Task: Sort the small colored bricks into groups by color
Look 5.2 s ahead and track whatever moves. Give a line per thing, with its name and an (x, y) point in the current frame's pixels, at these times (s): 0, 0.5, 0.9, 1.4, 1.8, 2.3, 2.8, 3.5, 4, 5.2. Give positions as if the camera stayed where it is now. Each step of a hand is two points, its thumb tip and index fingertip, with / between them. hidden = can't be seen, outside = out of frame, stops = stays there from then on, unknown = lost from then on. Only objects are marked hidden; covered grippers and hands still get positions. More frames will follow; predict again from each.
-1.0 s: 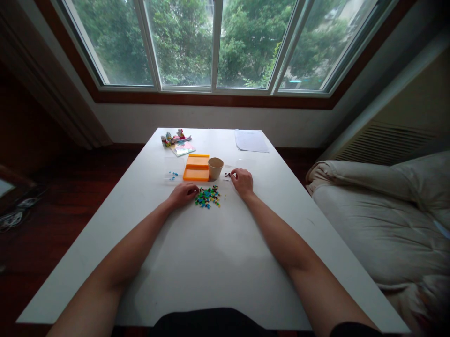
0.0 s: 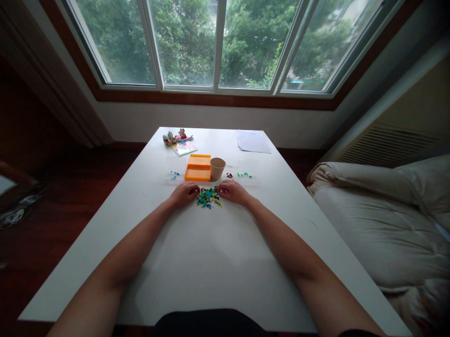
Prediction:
small green brick: hidden hidden hidden hidden hidden (217, 191) (220, 186) (249, 172) (246, 173) (245, 175)
right hand: (221, 193)/(219, 193) (226, 192)/(221, 192) (224, 193)/(219, 194) (221, 193)/(218, 193) (222, 193)/(218, 193) (220, 194)/(217, 193) (223, 187)/(220, 187) (251, 172)/(249, 171) (248, 172)/(245, 171) (221, 201)/(221, 201)

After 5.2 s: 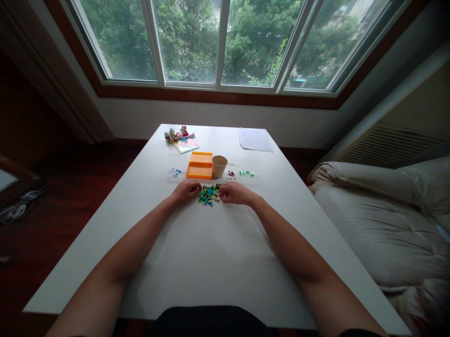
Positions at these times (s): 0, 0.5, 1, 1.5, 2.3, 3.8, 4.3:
small green brick: (220, 195) (242, 173) (243, 173) (243, 174) (243, 174) hidden hidden
right hand: (224, 199)/(224, 199) (244, 171)/(244, 172) (240, 174)/(238, 174) (223, 188)/(218, 187) (221, 191)/(219, 190) (224, 189)/(221, 188) (226, 189)/(222, 187)

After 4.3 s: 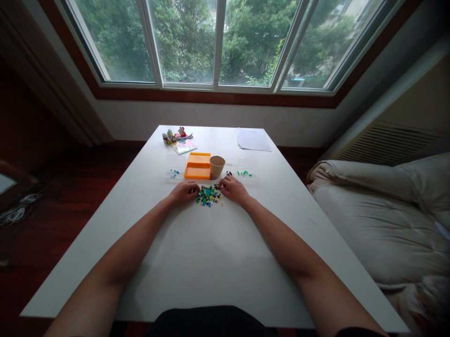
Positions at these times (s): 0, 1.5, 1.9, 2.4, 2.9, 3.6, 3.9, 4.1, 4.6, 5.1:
small blue brick: (198, 191) (170, 171) hidden hidden hidden (172, 171) (172, 171) hidden hidden hidden
small brown brick: (219, 185) (224, 180) (228, 174) (228, 173) (228, 173) hidden hidden hidden hidden hidden
left hand: (197, 193)/(199, 193) (171, 172)/(171, 167) (175, 174)/(176, 172) (179, 177)/(181, 175) (186, 179)/(188, 177) (195, 191)/(197, 190) (197, 192)/(199, 192) (199, 194)/(201, 194) (195, 188)/(197, 189) (195, 189)/(197, 189)
right hand: (223, 189)/(219, 187) (227, 182)/(224, 182) (232, 176)/(228, 174) (233, 175)/(231, 171) (232, 176)/(229, 175) (227, 181)/(223, 181) (223, 184)/(220, 185) (218, 187)/(215, 188) (209, 196)/(206, 195) (211, 198)/(207, 197)

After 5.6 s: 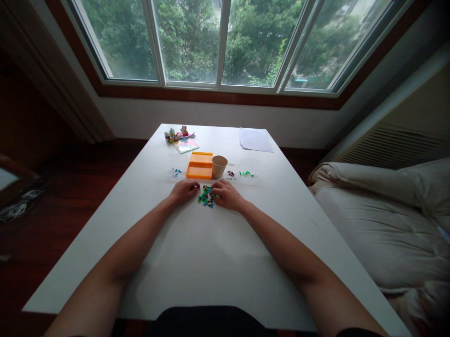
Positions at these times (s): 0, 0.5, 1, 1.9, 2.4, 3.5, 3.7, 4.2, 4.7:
small green brick: (210, 192) (223, 182) (250, 172) (250, 172) (251, 173) (251, 173) hidden hidden hidden
small brown brick: hidden hidden hidden hidden hidden (218, 186) (222, 181) (231, 175) (230, 174)
left hand: (197, 188)/(199, 189) (198, 188)/(200, 189) (198, 188)/(200, 189) (207, 196)/(209, 197) (207, 196)/(213, 194) (202, 190)/(205, 190) stops
right hand: (215, 198)/(210, 196) (225, 183)/(222, 181) (251, 170)/(250, 169) (239, 176)/(236, 174) (230, 182)/(226, 182) (220, 186)/(218, 186) (225, 182)/(224, 182) (233, 174)/(233, 174) (233, 174)/(233, 167)

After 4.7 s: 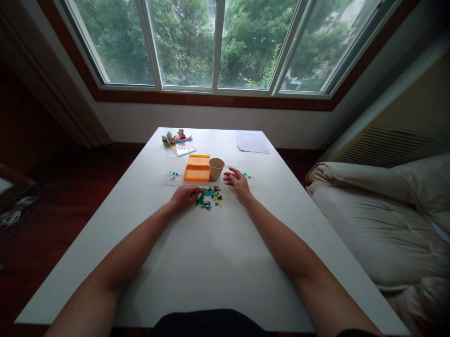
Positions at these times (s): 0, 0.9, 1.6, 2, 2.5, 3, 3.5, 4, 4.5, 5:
small brown brick: hidden hidden (218, 192) (221, 186) (228, 176) (228, 176) hidden hidden hidden hidden
small blue brick: hidden hidden hidden hidden hidden hidden hidden hidden (201, 196) (197, 187)
right hand: (229, 176)/(229, 170) (222, 200)/(220, 199) (221, 199)/(220, 197) (223, 189)/(222, 188) (230, 177)/(230, 176) (231, 176)/(232, 172) (220, 186)/(218, 185) (214, 194)/(211, 194) stops

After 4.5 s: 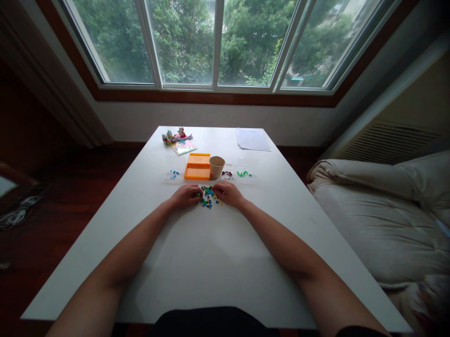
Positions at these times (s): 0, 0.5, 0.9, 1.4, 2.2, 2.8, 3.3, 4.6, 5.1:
small blue brick: (201, 195) (197, 185) (177, 174) (170, 174) (171, 174) (171, 175) (171, 175) hidden hidden
small green brick: hidden hidden hidden hidden (209, 196) (244, 172) (244, 173) hidden hidden
small green brick: hidden hidden hidden hidden hidden hidden (216, 186) (226, 173) (248, 172)
left hand: (200, 198)/(203, 198) (198, 187)/(198, 187) (179, 173)/(177, 172) (172, 173)/(170, 169) (185, 179)/(187, 176) (195, 191)/(198, 190) (198, 195)/(201, 194) (204, 194)/(207, 195) (201, 193)/(205, 195)
right hand: (216, 192)/(212, 191) (216, 191)/(212, 191) (214, 193)/(211, 193) (214, 198)/(213, 197) (210, 200)/(209, 199) (246, 171)/(245, 170) (220, 184)/(217, 184) (230, 176)/(229, 176) (251, 171)/(250, 171)

